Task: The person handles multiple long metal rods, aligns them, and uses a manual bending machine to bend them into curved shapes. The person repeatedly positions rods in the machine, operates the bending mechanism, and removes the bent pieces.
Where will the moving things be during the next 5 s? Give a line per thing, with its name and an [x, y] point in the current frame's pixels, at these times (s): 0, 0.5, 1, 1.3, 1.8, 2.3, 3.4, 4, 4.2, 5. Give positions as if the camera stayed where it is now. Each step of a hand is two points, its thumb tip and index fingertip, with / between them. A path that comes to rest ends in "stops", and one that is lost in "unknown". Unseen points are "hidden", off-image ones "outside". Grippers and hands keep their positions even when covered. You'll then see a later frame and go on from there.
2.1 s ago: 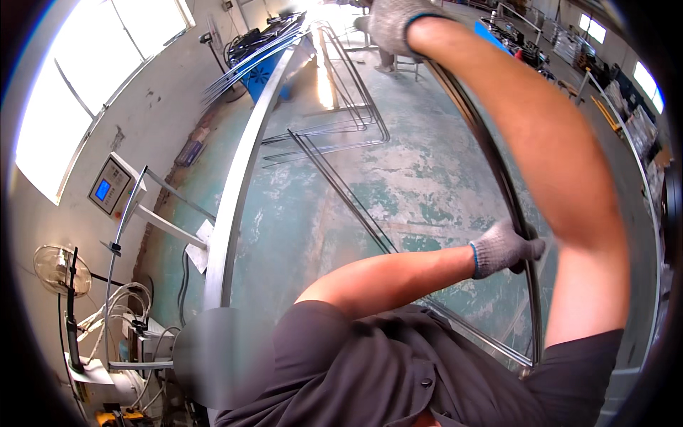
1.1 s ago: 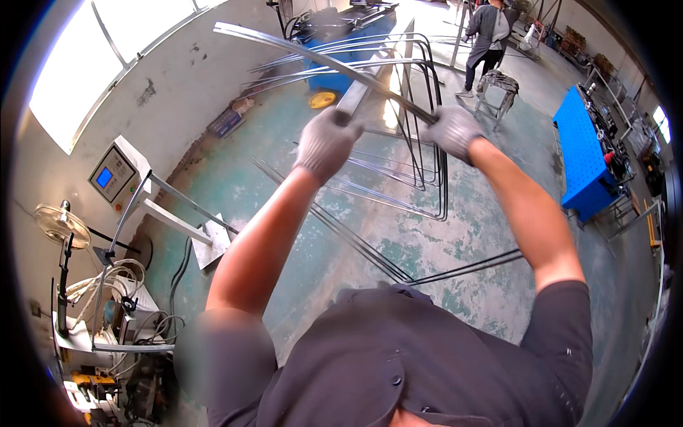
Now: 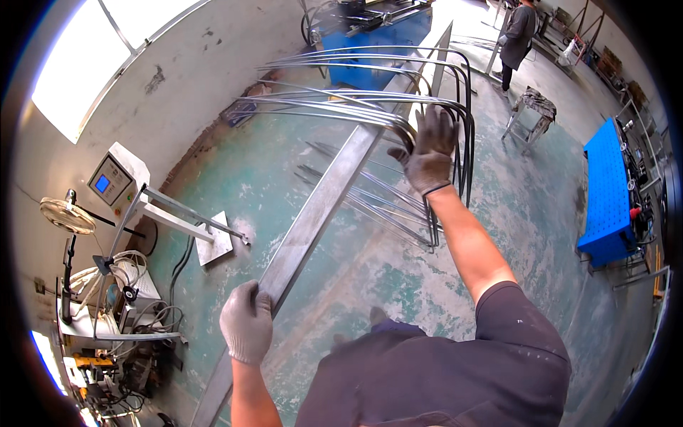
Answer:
bundle of bent metal rods: [411, 144] [439, 139] [446, 89] [446, 89] [446, 89] [446, 89] [446, 89] hidden hidden hidden
left hand: [265, 296]/[256, 286] [268, 303]/[259, 293] [269, 297]/[265, 291] [286, 318]/[275, 311] outside outside outside [128, 419]/[127, 418] [106, 396]/[104, 395] [116, 397]/[113, 393]
right hand: [392, 149]/[422, 110] [405, 132]/[456, 99] [426, 92]/[457, 84] [436, 106]/[465, 99] [213, 374]/[212, 359] outside outside outside outside [101, 388]/[101, 387]

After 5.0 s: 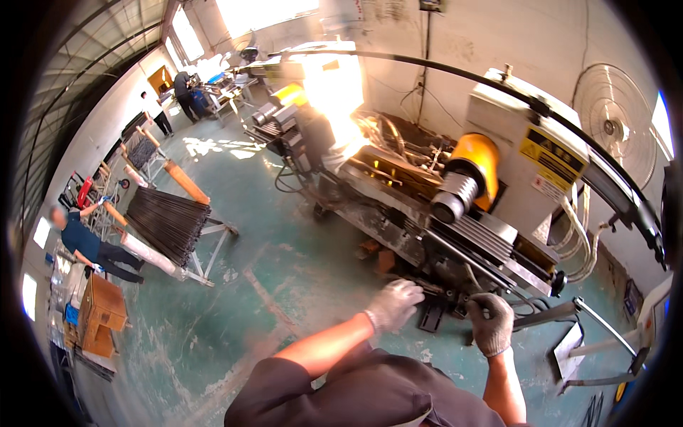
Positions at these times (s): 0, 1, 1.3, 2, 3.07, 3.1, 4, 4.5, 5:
adjustable steel wrench: hidden hidden hidden hidden [564, 89] [564, 88] [597, 94] [595, 101] [589, 90]
left hand: [413, 306]/[421, 295] [267, 116]/[265, 115] [268, 117]/[264, 111] [264, 112]/[263, 111] [433, 73]/[435, 65] stops
right hand: [471, 306]/[473, 303] [309, 44]/[310, 42] [322, 49]/[326, 47] [347, 51]/[355, 50] [585, 40]/[581, 42] [579, 42]/[577, 45] [567, 89]/[568, 108] [567, 99]/[571, 107] [569, 99]/[567, 96]

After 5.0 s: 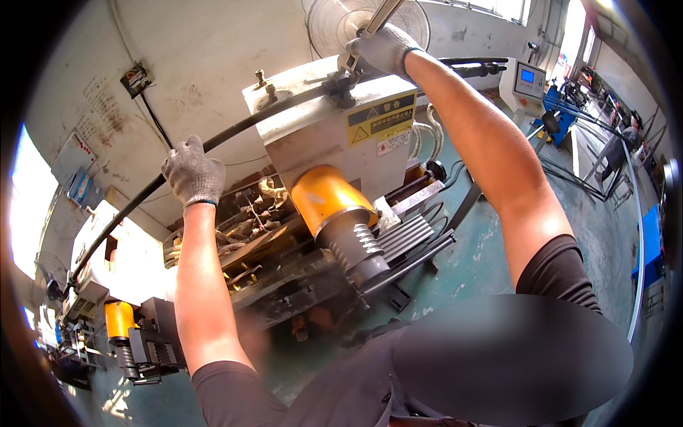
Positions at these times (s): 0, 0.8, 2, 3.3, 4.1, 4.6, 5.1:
adjustable steel wrench: [376, 23] [393, 52] [394, 80] [324, 41] hidden hidden hidden
steel hex nut: [337, 84] [336, 84] [355, 87] [335, 82] [315, 83] stops
right hand: [361, 50]/[353, 48] [356, 64]/[357, 65] [414, 12]/[412, 21] outside [268, 95]/[271, 81] [324, 48]/[310, 42] [328, 78]/[314, 53]

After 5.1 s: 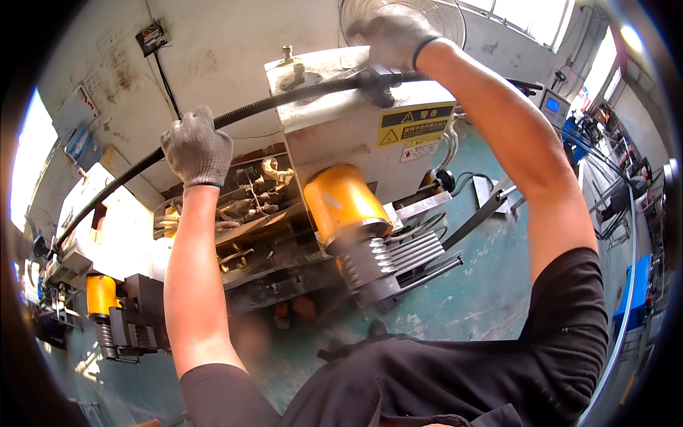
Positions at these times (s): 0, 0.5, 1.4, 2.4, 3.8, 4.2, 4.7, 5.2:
steel hex nut: [367, 78] [368, 80] [321, 81] [321, 81] hidden hidden hidden hidden
left hand: [208, 129]/[206, 123] [209, 129]/[208, 122] [374, 280]/[363, 270] [375, 263]/[371, 258] [367, 271]/[362, 273] [401, 328]/[397, 330] [441, 214]/[438, 211] [417, 194]/[411, 197]
right hand: [368, 69]/[356, 39] [362, 51]/[357, 34] [315, 57]/[309, 41] [397, 68]/[385, 55] [505, 158]/[499, 150] [501, 245]/[501, 243] [474, 203]/[472, 199] [446, 189]/[444, 188]

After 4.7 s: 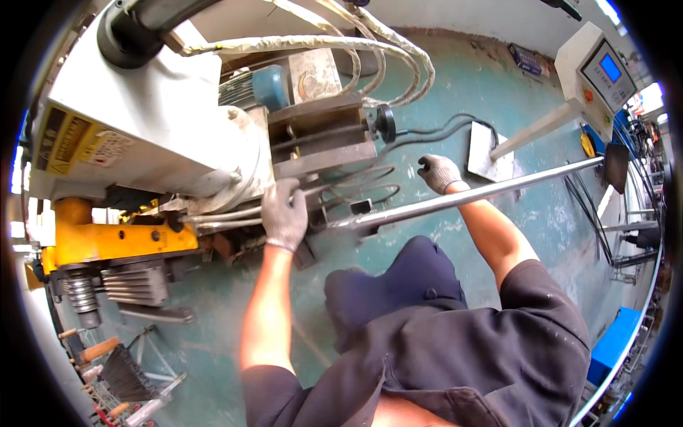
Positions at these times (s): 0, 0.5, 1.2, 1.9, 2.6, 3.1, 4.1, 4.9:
black handwheel: [385, 124] [384, 121] [383, 119] [383, 113] [383, 108] [383, 108] [390, 106] [383, 106]
left hand: [298, 194]/[297, 187] [322, 138]/[317, 140] [321, 139]/[315, 143] [329, 145]/[324, 148] [328, 141]/[323, 145] [325, 144]/[321, 148] [333, 142]/[329, 145] [325, 141]/[320, 146]
right hand: [421, 171]/[422, 163] [396, 133]/[395, 131] [391, 102]/[392, 100] [393, 105]/[394, 103] [398, 104]/[399, 99] [393, 102]/[393, 98] [392, 99]/[394, 94] [384, 102]/[386, 97]

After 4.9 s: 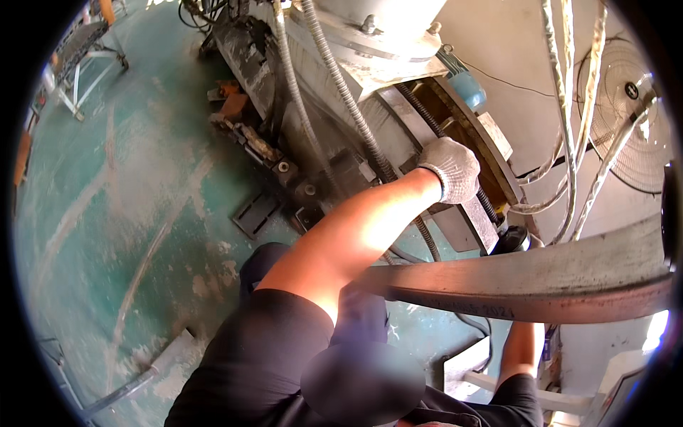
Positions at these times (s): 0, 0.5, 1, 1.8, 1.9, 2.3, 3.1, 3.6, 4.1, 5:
black handwheel: [512, 241] [509, 246] [512, 256] [510, 250] [512, 257] [514, 257] [510, 253] stops
left hand: [473, 180]/[458, 177] [474, 182]/[459, 178] [474, 186]/[460, 182] [472, 185]/[458, 181] [477, 188]/[464, 184] [477, 194]/[463, 189] [475, 186]/[462, 180] [481, 190]/[467, 185] [471, 182]/[457, 179] [475, 185]/[463, 181]
right hand: [512, 240]/[516, 240] [511, 252]/[514, 252] [492, 261]/[497, 260] [519, 256]/[523, 256] [504, 274]/[509, 274] [524, 251]/[528, 251] [509, 250]/[523, 241] [519, 273]/[530, 264] [507, 240]/[511, 240] [513, 220]/[505, 226]

